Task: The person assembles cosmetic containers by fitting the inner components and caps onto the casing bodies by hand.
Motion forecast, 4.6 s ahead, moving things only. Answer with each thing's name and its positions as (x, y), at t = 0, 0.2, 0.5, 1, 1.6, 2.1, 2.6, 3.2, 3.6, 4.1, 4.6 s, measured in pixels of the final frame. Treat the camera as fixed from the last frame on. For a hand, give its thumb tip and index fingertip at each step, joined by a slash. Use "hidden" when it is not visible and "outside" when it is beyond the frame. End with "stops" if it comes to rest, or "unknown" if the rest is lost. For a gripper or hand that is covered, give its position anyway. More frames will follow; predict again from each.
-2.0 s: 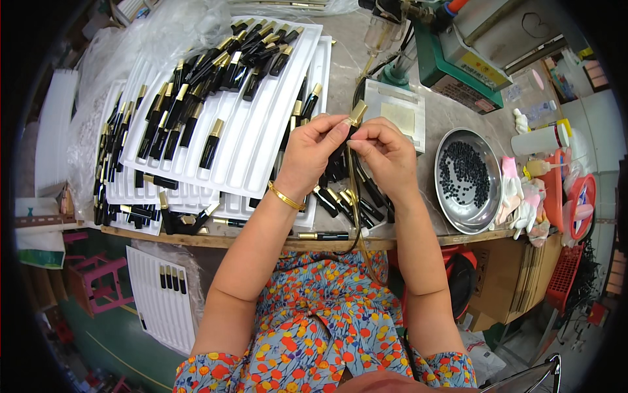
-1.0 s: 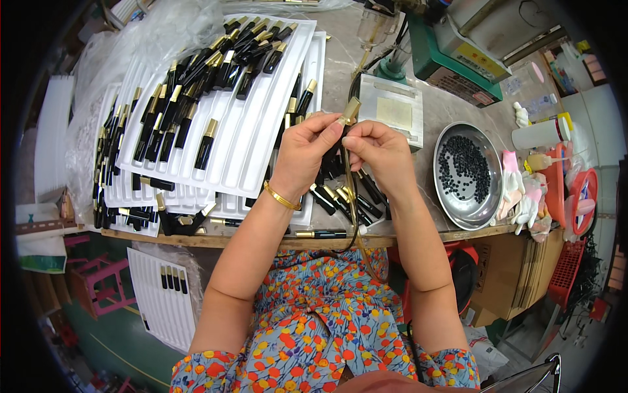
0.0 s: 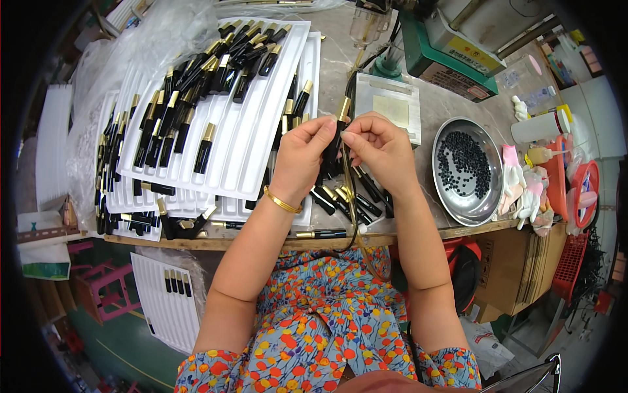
black cosmetic container with gold cap: (339, 124) (333, 126) (337, 123) (341, 122) (346, 130) (342, 126) (337, 123) (332, 130) (329, 129) (335, 132) (348, 136)
left hand: (331, 122)/(342, 119) (325, 119)/(343, 119) (327, 119)/(340, 115) (336, 125)/(341, 119) (342, 130)/(347, 125) (334, 125)/(341, 123) (328, 122)/(340, 116) (323, 127)/(330, 121) (323, 127)/(329, 119) (328, 135)/(332, 122) (343, 137)/(349, 132)
right hand: (348, 135)/(348, 134) (350, 133)/(351, 134) (343, 141)/(347, 140) (344, 140)/(347, 138) (349, 141)/(353, 138) (347, 138)/(351, 135) (346, 136)/(347, 134) (338, 140)/(340, 138) (336, 141)/(337, 139) (346, 141)/(348, 138) (355, 146)/(360, 142)

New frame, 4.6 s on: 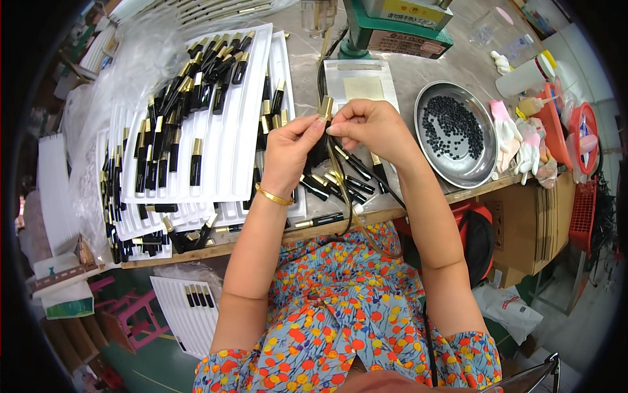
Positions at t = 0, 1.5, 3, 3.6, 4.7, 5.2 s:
black cosmetic container with gold cap: (325, 122) (322, 122) (320, 131) (317, 138) (329, 130) (329, 127)
left hand: (319, 124)/(325, 118) (311, 115)/(322, 111) (314, 120)/(326, 126) (313, 135)/(312, 131) (321, 119)/(332, 119) (318, 118)/(336, 120)
right hand: (332, 129)/(337, 125) (336, 125)/(334, 121) (339, 150)/(327, 131) (330, 172)/(327, 149) (349, 120)/(331, 131) (341, 121)/(320, 134)

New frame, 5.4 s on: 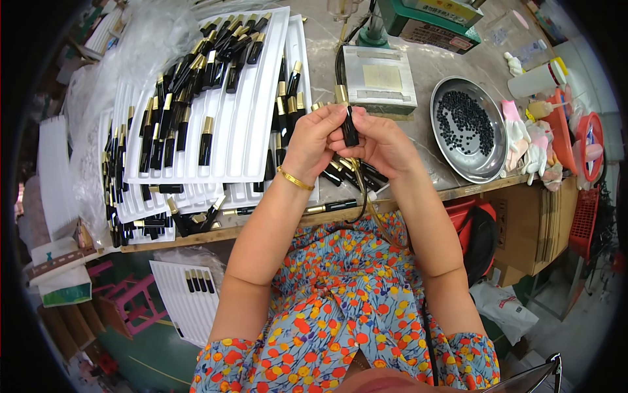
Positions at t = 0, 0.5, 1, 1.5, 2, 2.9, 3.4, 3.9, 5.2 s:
black cosmetic container with gold cap: (347, 117) (346, 118) (344, 115) (343, 113) (346, 105) (341, 105) (343, 109) (349, 108) (459, 151)
left hand: (340, 104)/(359, 110) (343, 109)/(352, 111) (334, 104)/(355, 108) (335, 106)/(360, 108) (338, 103)/(353, 98) (346, 111)/(355, 105) (338, 106)/(355, 106) (341, 111)/(352, 106) (457, 125)/(452, 107)
right hand: (359, 113)/(340, 122) (356, 116)/(338, 124) (365, 111)/(339, 114) (369, 123)/(344, 115) (352, 132)/(343, 111) (351, 133)/(342, 111) (355, 131)/(343, 116) (347, 134)/(351, 113) (465, 181)/(455, 162)

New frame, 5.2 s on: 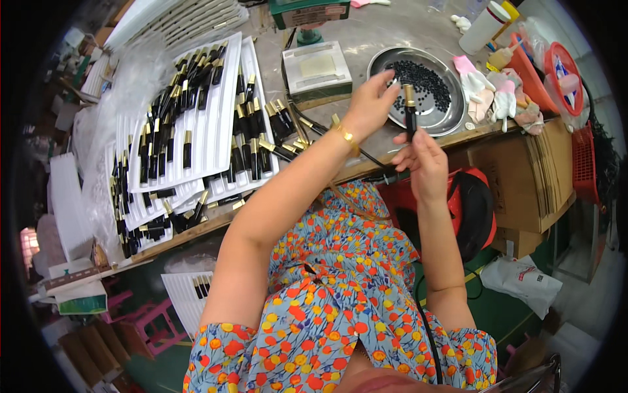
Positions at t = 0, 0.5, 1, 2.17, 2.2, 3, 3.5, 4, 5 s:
black cosmetic container with gold cap: (410, 112) (323, 153) (225, 194) (201, 159) (201, 162) (168, 146) (178, 147) stops
black cosmetic container body: (176, 220) (176, 220) (176, 220) (176, 220) (176, 220) (176, 220) (177, 216) (229, 220) (258, 235)
gold cap: (167, 207) (167, 207) (167, 207) (167, 207) (167, 207) hidden hidden (250, 178) (296, 207)
left hand: (397, 87)/(393, 74) (320, 144)/(326, 142) (227, 198)/(231, 190) (211, 178)/(205, 163) (212, 180)/(205, 165) (176, 148)/(160, 145) (183, 208)/(172, 209) (243, 220)/(232, 201) (272, 235)/(270, 220)
right hand: (418, 135)/(407, 122) (337, 161)/(331, 144) (346, 44)/(342, 38) (316, 156)/(316, 153) (300, 173)/(302, 170) outside (384, 392)/(347, 349) (244, 200)/(239, 190) (281, 238)/(282, 217)

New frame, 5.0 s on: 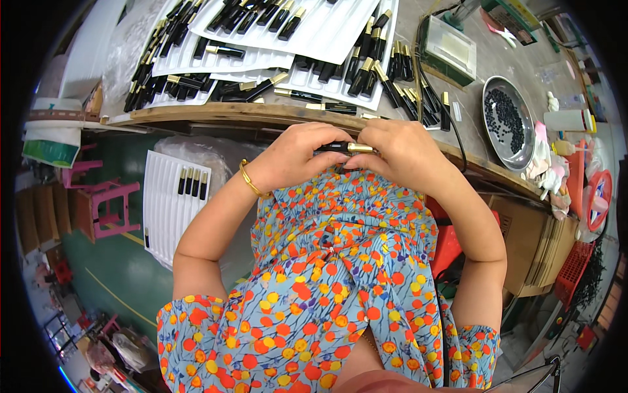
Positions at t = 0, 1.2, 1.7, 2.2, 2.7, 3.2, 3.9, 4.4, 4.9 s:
black cosmetic container body: (334, 147) (362, 202) (354, 145) (350, 148) (358, 155) (359, 174) (364, 150) stops
gold cap: (360, 148) (426, 197) (416, 148) (395, 165) (410, 174) (398, 203) (431, 178) (435, 186) (428, 172)
translucent plastic inner tube: hidden (393, 212) (368, 151) (363, 158) (375, 161) (381, 182) (410, 163) (407, 162) (407, 159)
left hand: (342, 158)/(348, 141) (356, 215)/(369, 199) (352, 156)/(361, 145) (340, 155)/(355, 144) (351, 165)/(359, 149) (356, 185)/(361, 171) (364, 165)/(367, 143) (359, 167)/(365, 145) (359, 164)/(362, 143)
right hand: (355, 165)/(368, 144) (416, 201)/(438, 205) (416, 154)/(410, 137) (401, 170)/(397, 154) (393, 172)/(405, 164) (382, 186)/(400, 182) (407, 173)/(414, 153) (410, 174)/(415, 157) (404, 175)/(411, 145)

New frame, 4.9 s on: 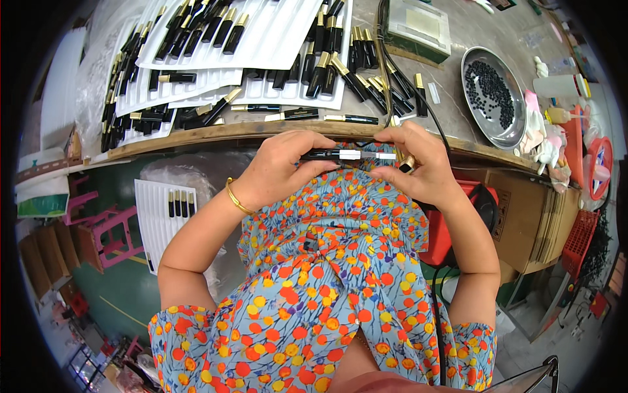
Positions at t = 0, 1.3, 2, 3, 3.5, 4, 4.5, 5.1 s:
black cosmetic container body: (325, 154) (334, 159) (341, 155) (345, 160) (330, 126) (346, 102) (347, 96) (349, 83)
gold cap: (407, 164) (386, 180) (397, 171) (388, 184) (431, 145) (378, 122) (372, 111) (369, 95)
translucent plastic inner tube: (380, 155) (361, 160) (380, 158) (368, 162) (372, 105) (356, 59) (354, 55) (350, 47)
left hand: (328, 168)/(328, 145) (341, 173)/(341, 149) (348, 170)/(350, 147) (353, 175)/(354, 153) (345, 136)/(344, 119) (338, 93)/(346, 84) (344, 91)/(349, 80) (349, 83)/(345, 70)
right hand: (378, 173)/(382, 140) (364, 168)/(364, 156) (373, 166)/(375, 143) (372, 171)/(371, 155) (396, 136)/(400, 124) (364, 101)/(368, 92) (363, 96)/(364, 86) (365, 81)/(364, 75)

